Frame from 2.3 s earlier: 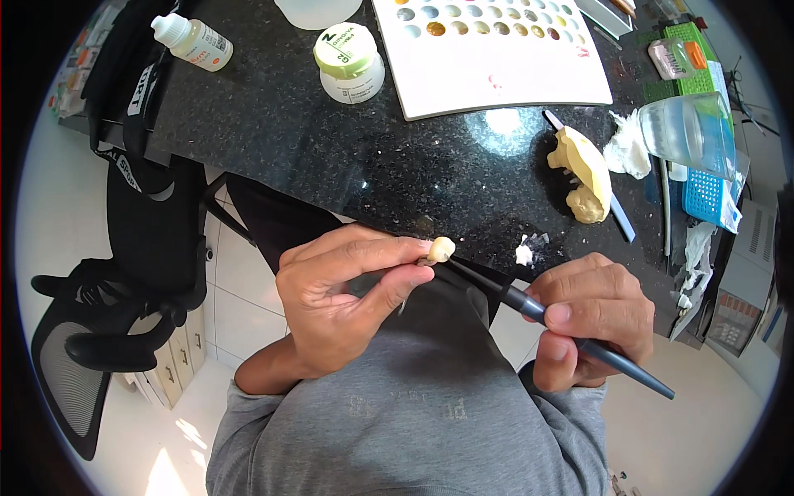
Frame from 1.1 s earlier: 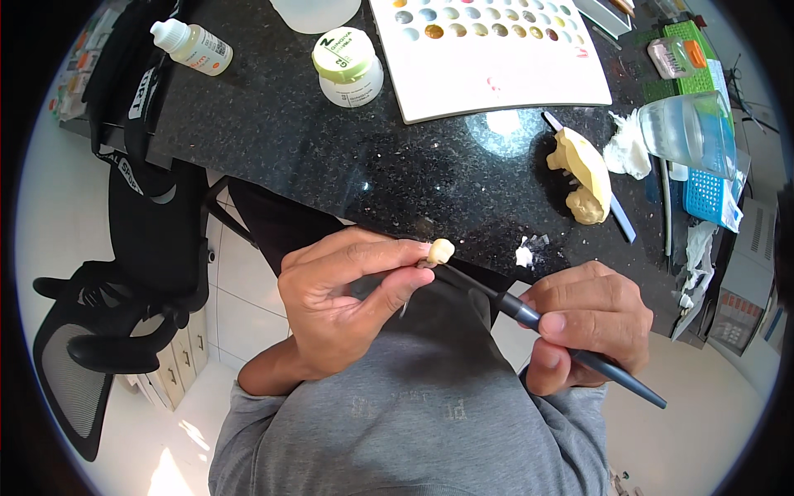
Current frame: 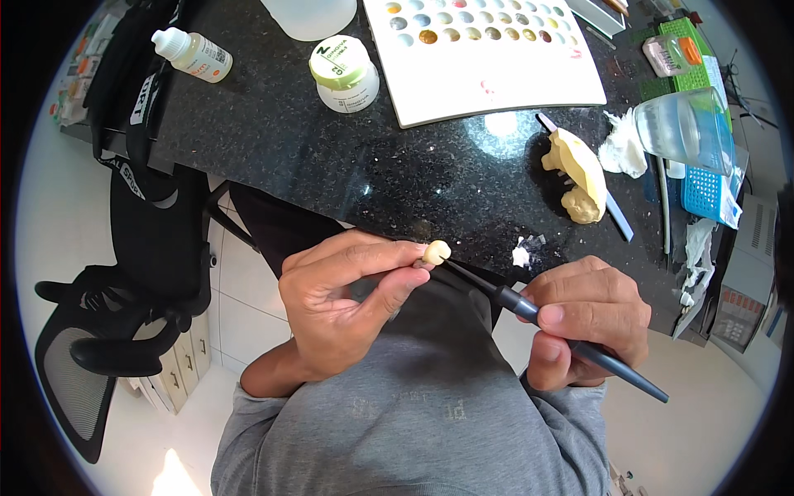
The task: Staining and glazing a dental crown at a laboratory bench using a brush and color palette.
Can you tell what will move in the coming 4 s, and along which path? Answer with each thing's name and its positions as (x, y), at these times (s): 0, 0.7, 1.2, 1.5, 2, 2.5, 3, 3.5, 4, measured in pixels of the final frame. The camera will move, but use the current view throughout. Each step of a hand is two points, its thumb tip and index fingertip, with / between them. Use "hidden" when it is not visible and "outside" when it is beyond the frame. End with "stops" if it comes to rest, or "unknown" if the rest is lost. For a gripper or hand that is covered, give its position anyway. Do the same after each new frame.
dark blue-handled fine brush: (555, 325) (561, 317) (539, 302) (532, 310) (548, 306) (553, 324) (551, 323) (554, 323) (703, 247)
metal locking forceps: (417, 268) (412, 273) (409, 317) (407, 316) (410, 315) (409, 256) (411, 255) (411, 256) (402, 263)
ivory dental crown: (437, 253) (430, 253) (411, 229) (409, 228) (417, 234) (435, 257) (436, 256) (436, 261) (427, 271)
left hand: (413, 270)/(416, 251) (417, 271)/(417, 248) (405, 263)/(433, 271) (405, 259)/(424, 272) (405, 267)/(435, 265) (397, 262)/(406, 231) (397, 264)/(410, 233) (398, 261)/(410, 230) (404, 273)/(409, 235)
right hand: (518, 331)/(550, 309) (524, 323)/(559, 305) (499, 303)/(529, 280) (491, 310)/(520, 288) (525, 328)/(549, 299) (524, 319)/(551, 313) (513, 329)/(545, 314) (520, 321)/(546, 307) (686, 254)/(697, 210)

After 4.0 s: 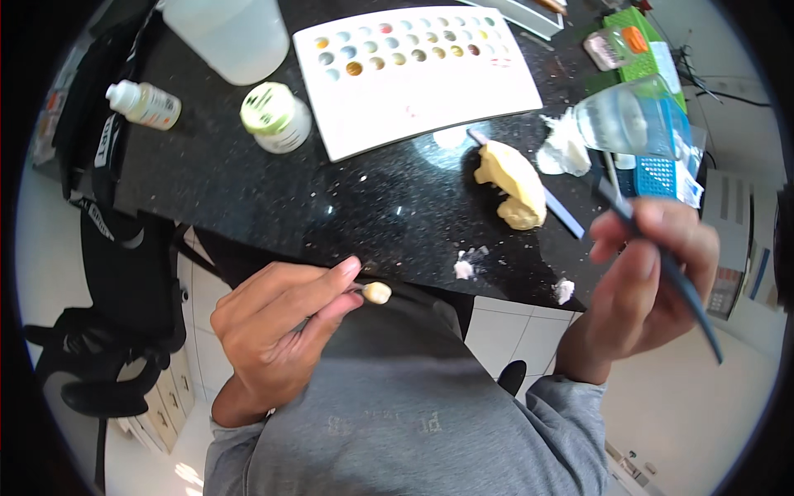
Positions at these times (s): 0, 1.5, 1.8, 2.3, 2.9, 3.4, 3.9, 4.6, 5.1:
dark blue-handled fine brush: (651, 242) (505, 335) (499, 333) (501, 333) (498, 333) (463, 316) (448, 325) (443, 325) (453, 323)
metal locking forceps: (352, 288) (361, 286) (361, 288) (364, 287) (363, 286) (340, 308) (338, 307) (342, 315) (350, 331)
ivory dental crown: (377, 293) (380, 296) (382, 299) (383, 299) (382, 298) (317, 251) (317, 248) (321, 254) (323, 261)
left hand: (357, 296)/(355, 262) (354, 288)/(352, 263) (357, 289)/(355, 266) (351, 289)/(351, 271) (348, 285)/(350, 269) (328, 291)/(349, 274) (325, 293)/(344, 270) (336, 290)/(347, 269) (336, 296)/(338, 277)
right hand: (633, 250)/(642, 205) (494, 342)/(512, 324) (479, 337)/(494, 321) (477, 340)/(493, 324) (473, 333)/(489, 320) (436, 329)/(457, 305) (413, 325)/(425, 304) (419, 334)/(428, 315) (430, 340)/(443, 317)

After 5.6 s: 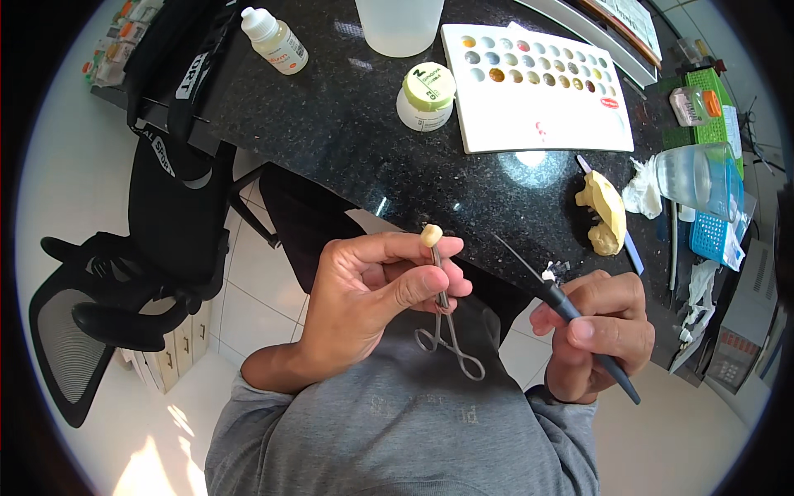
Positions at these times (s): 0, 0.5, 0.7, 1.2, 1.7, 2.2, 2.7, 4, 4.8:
dark blue-handled fine brush: (569, 312) (542, 317) (536, 312) (531, 310) (532, 319) (531, 319) (541, 313) (678, 310) (590, 333)
metal locking forceps: (442, 305) (449, 326) (448, 327) (449, 326) (452, 328) (451, 327) (452, 306) (454, 349) (482, 319)
ivory dental crown: (431, 234) (446, 227) (445, 228) (444, 228) (446, 230) (441, 229) (448, 232) (465, 247) (478, 248)
left hand: (443, 266)/(444, 247) (434, 279)/(449, 267) (434, 278)/(446, 270) (435, 281)/(443, 271) (440, 282)/(444, 269) (445, 288)/(443, 270) (461, 290)/(447, 268) (446, 294)/(460, 281) (463, 288)/(481, 272)
right hand: (537, 337)/(569, 325) (525, 339)/(555, 313) (508, 322)/(543, 306) (508, 321)/(539, 302) (509, 327)/(539, 308) (514, 325)/(538, 306) (518, 323)/(541, 303) (674, 301)/(686, 292) (543, 317)/(577, 299)

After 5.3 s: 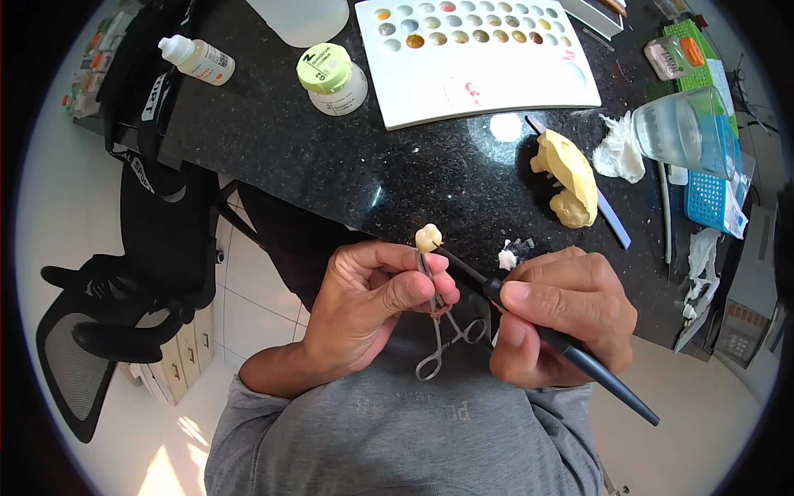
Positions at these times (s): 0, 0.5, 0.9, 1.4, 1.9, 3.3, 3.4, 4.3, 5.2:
dark blue-handled fine brush: (541, 325) (552, 330) (546, 332) (549, 330) (551, 342) (664, 343) (675, 362) (570, 194) (755, 254)
metal locking forceps: (438, 310) (417, 290) (417, 290) (420, 289) (421, 302) (378, 294) (373, 292) (379, 327) (377, 282)
ivory dental crown: (428, 238) (436, 262) (439, 265) (438, 259) (407, 238) (333, 229) (329, 218) (294, 215) (334, 206)
left hand: (413, 283)/(434, 262) (426, 288)/(423, 260) (430, 289)/(428, 261) (428, 285)/(424, 260) (408, 277)/(414, 255) (362, 272)/(366, 241) (357, 267)/(362, 234) (319, 258)/(328, 231) (350, 253)/(366, 231)
right hand: (487, 306)/(513, 285) (512, 319)/(541, 307) (517, 323)/(526, 304) (519, 324)/(533, 303) (511, 324)/(534, 313) (640, 307)/(648, 281) (660, 316)/(674, 303) (560, 223)/(576, 158) (766, 204)/(764, 194)

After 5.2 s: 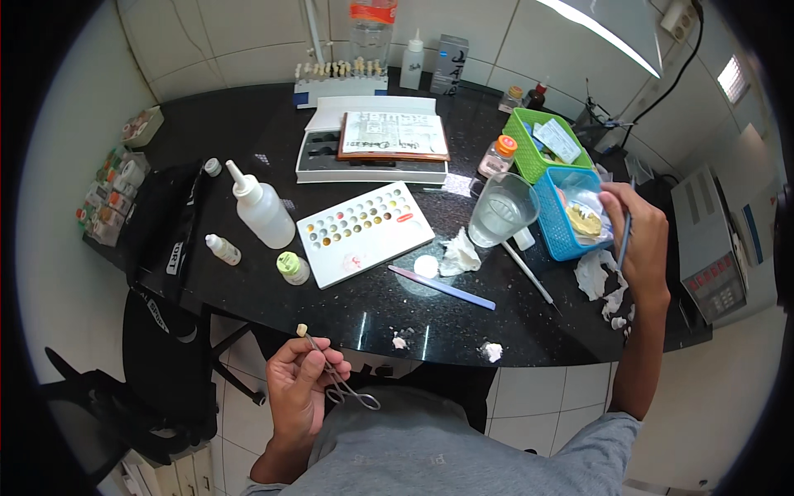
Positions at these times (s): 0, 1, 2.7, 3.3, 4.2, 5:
dark blue-handled fine brush: (624, 236) (377, 38) (450, 375) (510, 303) (504, 361) (512, 370)
metal locking forceps: (331, 370) (276, 363) (367, 421) (406, 374) (394, 373) (383, 398)
ivory dental crown: (301, 330) (254, 335) (320, 345) (403, 309) (387, 306) (362, 347)
left hand: (313, 353)/(321, 343) (262, 350)/(273, 341) (342, 363)/(359, 371) (438, 347)/(438, 355) (428, 340)/(420, 354) (413, 376)/(424, 360)
right hand: (604, 195)/(609, 187) (378, 54)/(384, 56) (418, 385)/(421, 367) (455, 325)/(448, 312) (457, 379)/(456, 368) (458, 385)/(457, 374)

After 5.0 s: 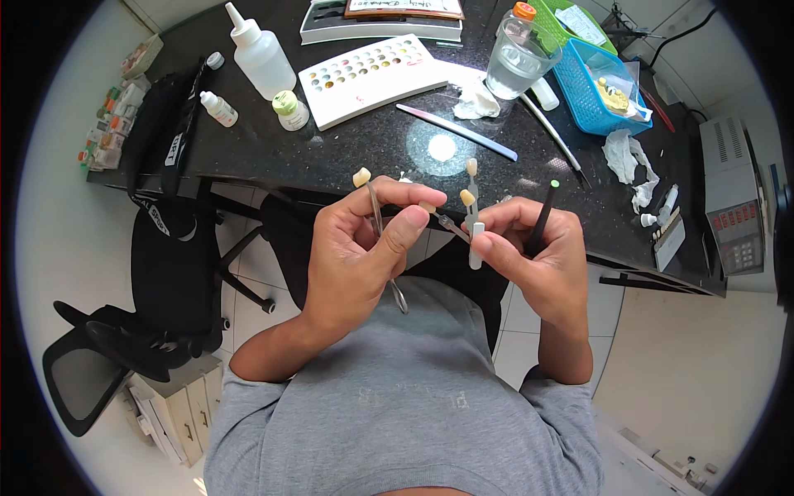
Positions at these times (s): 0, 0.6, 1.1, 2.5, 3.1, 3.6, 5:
dark blue-handled fine brush: (541, 226) (502, 298) (477, 304) hidden (476, 299) (538, 224) (460, 27)
metal locking forceps: (383, 246) (364, 306) (406, 321) (425, 325) (424, 322) (390, 312) (310, 229)
ivory dental crown: (361, 177) (351, 259) (399, 287) (414, 282) (414, 280) (379, 264) (282, 203)
bunch of tooth shade guide tabs: (470, 226) (444, 289) (442, 293) hidden (440, 290) (458, 189) (377, 126)
left hand: (421, 214)/(435, 199) (375, 277)/(398, 259) (404, 297)/(416, 299) (417, 299)/(428, 299) (418, 297)/(430, 300) (381, 284)/(398, 276) (289, 217)/(311, 219)
right hand: (476, 238)/(475, 229) (446, 302)/(450, 291) (439, 307)/(444, 299) unknown

